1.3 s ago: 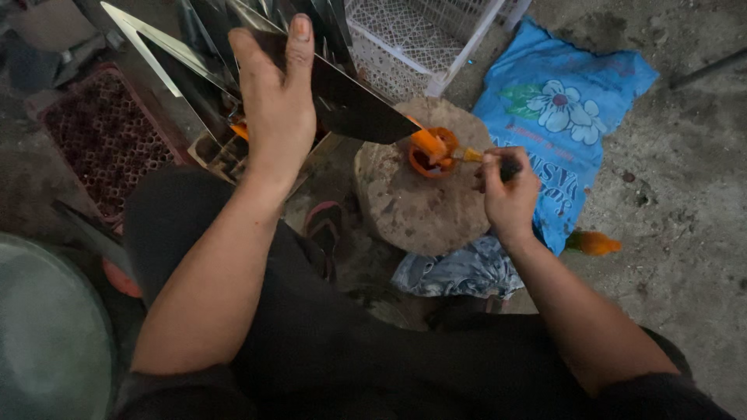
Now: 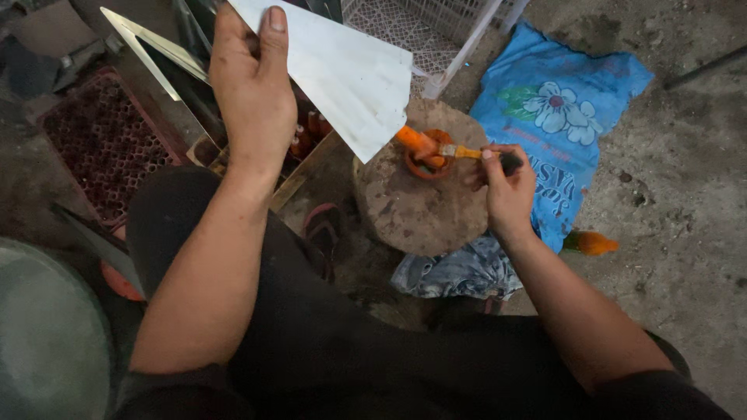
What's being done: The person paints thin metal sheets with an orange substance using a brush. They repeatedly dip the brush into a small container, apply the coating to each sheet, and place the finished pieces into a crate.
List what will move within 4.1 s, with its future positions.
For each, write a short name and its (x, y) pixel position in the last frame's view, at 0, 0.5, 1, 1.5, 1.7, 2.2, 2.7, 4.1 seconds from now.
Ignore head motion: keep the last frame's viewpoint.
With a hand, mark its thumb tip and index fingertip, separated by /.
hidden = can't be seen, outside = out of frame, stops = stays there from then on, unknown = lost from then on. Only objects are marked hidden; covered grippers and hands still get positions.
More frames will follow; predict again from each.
metal trowel with orange handle: (344, 79) (343, 68) (358, 65) (354, 59) (348, 65) (349, 61) (350, 68) (278, 53)
paintbrush with yellow handle: (469, 153) (466, 153) (465, 142) (461, 143) (472, 152) (469, 149) (476, 131) (456, 154)
left hand: (275, 18)/(279, 13) (287, 16)/outside (311, 16)/outside (290, 9)/outside (279, 6)/outside (292, 7)/outside (290, 9)/outside outside
right hand: (487, 150)/(486, 151) (470, 152)/(477, 150) (492, 142)/(489, 142) (488, 144)/(486, 144) (485, 148)/(485, 149) (474, 147)/(478, 147) (514, 132)/(506, 131) (477, 147)/(477, 149)

